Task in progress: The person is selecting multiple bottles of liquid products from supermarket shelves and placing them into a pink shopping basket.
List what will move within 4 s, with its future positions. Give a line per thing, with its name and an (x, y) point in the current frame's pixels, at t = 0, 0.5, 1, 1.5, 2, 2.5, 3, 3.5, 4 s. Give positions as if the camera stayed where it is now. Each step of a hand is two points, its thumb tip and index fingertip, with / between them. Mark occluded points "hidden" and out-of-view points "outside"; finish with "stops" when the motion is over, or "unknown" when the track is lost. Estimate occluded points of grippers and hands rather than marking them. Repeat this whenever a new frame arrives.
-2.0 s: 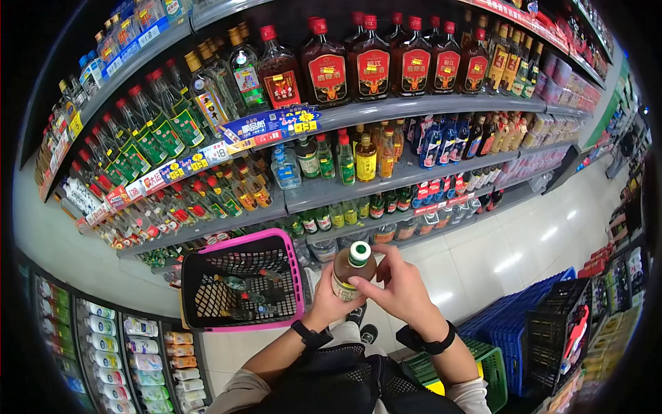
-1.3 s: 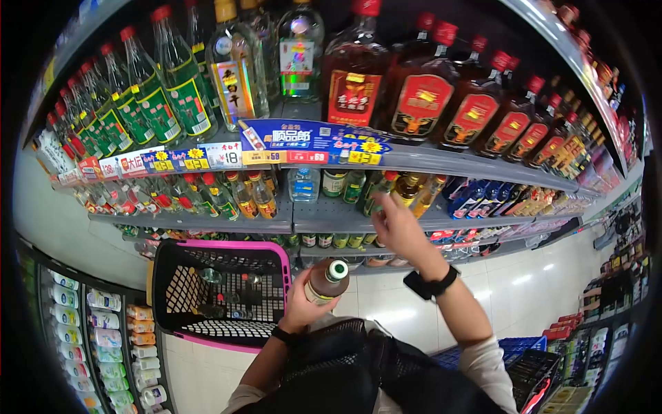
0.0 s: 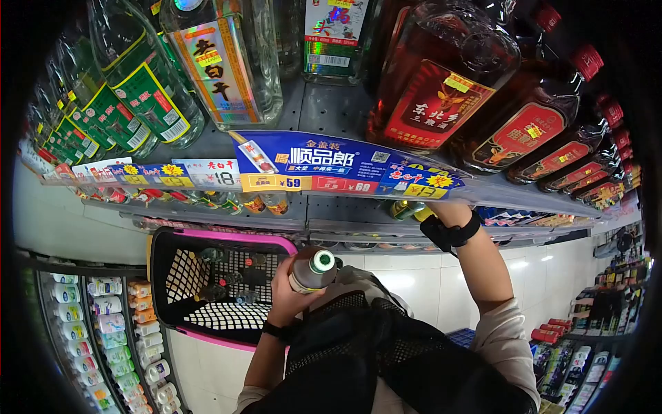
brown bottle with white and green cap: (311, 270) (323, 261) (362, 228) (360, 212) (357, 211) (355, 208) (357, 198) stops
left hand: (324, 286)/(295, 254) (333, 277)/(308, 243) (368, 249)/(348, 211) (368, 223)/(349, 195) (359, 219)/(345, 201) (357, 223)/(345, 203) (364, 234)/(350, 213) (350, 385)/(344, 384) (328, 411)/(326, 410)
right hand: (405, 184)/(404, 166) (407, 193)/(410, 180) (363, 226)/(377, 204) (373, 207)/(380, 189) (372, 199)/(370, 182) (363, 197)/(364, 180) (451, 309)/(464, 275) (449, 337)/(448, 331) (377, 371)/(377, 367)

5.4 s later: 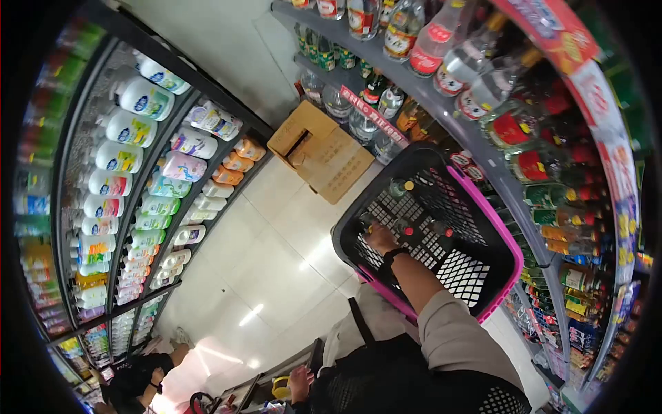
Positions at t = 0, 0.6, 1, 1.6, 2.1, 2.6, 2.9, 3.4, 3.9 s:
flat clear liquor bottle with gold cap: (369, 224) (383, 222) (403, 252) (387, 282) (490, 254) (532, 300) (548, 329) (565, 355) (546, 365)
left hand: (305, 368)/(306, 365) (274, 305)/(271, 299) (359, 285)/(369, 246) (403, 404)/(427, 366) (542, 372)/(548, 358) (553, 385)/(563, 372) (561, 396)/(576, 378) (578, 386)/(595, 371) (557, 401)/(573, 393)
right hand: (365, 231)/(372, 221) (390, 228)/(389, 228) (429, 303)/(432, 281) outside outside outside outside/(530, 412) (571, 387)/(584, 379) (565, 406)/(572, 401)

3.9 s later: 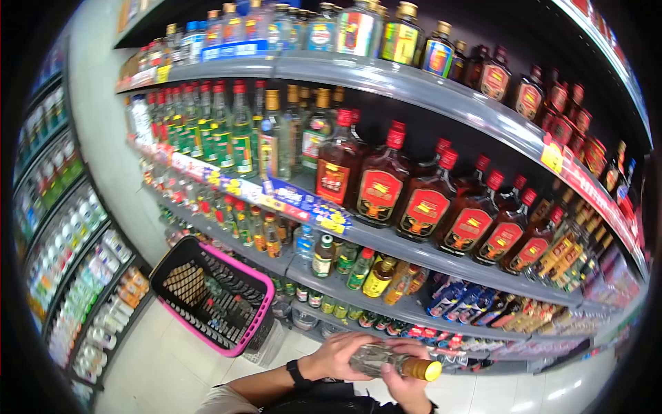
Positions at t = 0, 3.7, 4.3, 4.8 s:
flat clear liquor bottle with gold cap: (388, 362) (296, 148) stops

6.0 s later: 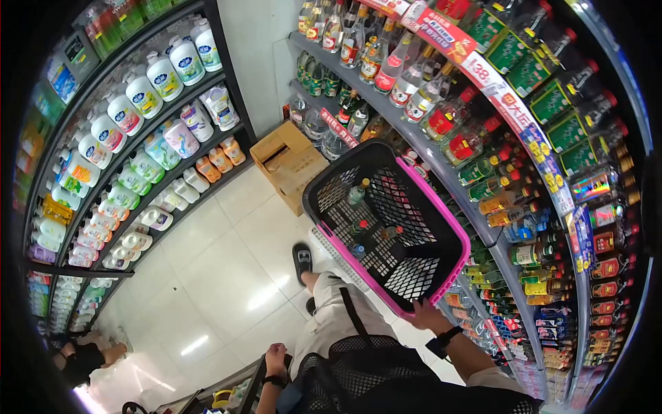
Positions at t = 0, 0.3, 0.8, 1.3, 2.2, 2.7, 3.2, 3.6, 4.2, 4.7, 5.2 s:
pale green long-necked bottle with gold cap: (357, 193) (357, 193) (363, 198) (360, 188) (405, 192) (546, 214) (573, 274) (553, 314) (560, 366) (577, 373) (598, 356)
left hand: (282, 345)/(282, 346) (262, 338)/(262, 338) (228, 301)/(230, 305) (227, 231)/(228, 232) (406, 170)/(425, 187) (561, 244)/(566, 258) (580, 301)/(581, 308) (568, 320)/(568, 328) (576, 355)/(574, 362) (568, 374)/(564, 376) (494, 373)/(490, 371)
right hand: (402, 313)/(414, 299) (369, 220)/(374, 218) (355, 173)/(361, 172) (369, 172)/(373, 176) (489, 221)/(542, 188) (495, 376)/(498, 371) (480, 412)/(481, 409) (521, 399)/(523, 396) (572, 367)/(578, 366) (580, 382)/(585, 380) unknown

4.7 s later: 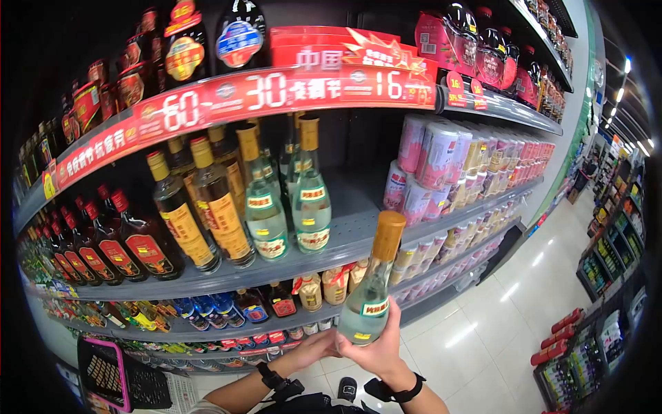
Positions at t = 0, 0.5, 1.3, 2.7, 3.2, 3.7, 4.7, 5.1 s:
pale green long-necked bottle with gold cap: (370, 293) (379, 204) (354, 194) (393, 195) hidden hidden hidden hidden
left hand: (330, 336)/(344, 336) (280, 412)/(278, 413) outside outside outside unknown
right hand: (336, 338)/(380, 293) (380, 224)/(391, 186) (354, 221)/(369, 180) outside/(302, 412) outside outside (101, 407)/(103, 406) (113, 407)/(117, 407)

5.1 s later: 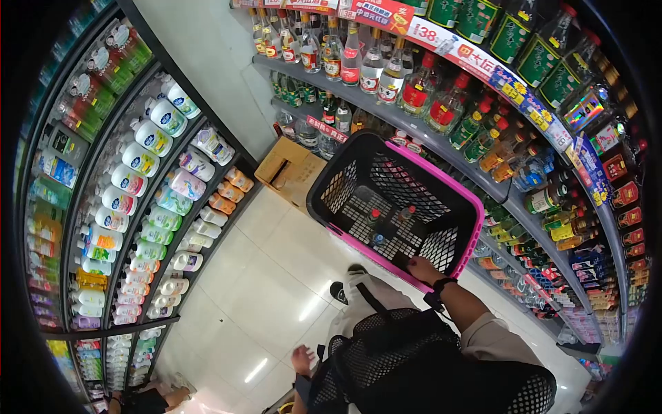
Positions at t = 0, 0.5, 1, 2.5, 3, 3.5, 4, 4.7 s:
small clear bottle with red cap and green label: (372, 217) (372, 217) (375, 216) (311, 222) (413, 234) (514, 288) (528, 321) (575, 207)
left hand: (305, 347)/(305, 345) (287, 334)/(289, 333) (282, 324)/(283, 327) (294, 254)/(296, 232) (416, 231)/(429, 258) (529, 324)/(536, 301) (536, 336)/(549, 318) (550, 235)/(551, 222)
right hand: (406, 266)/(407, 263) (387, 227)/(392, 225) (370, 209)/(372, 212) (314, 224)/(320, 208) (478, 299)/(472, 288) (555, 336)/(566, 322) (568, 333)/(571, 330) (595, 207)/(598, 204)

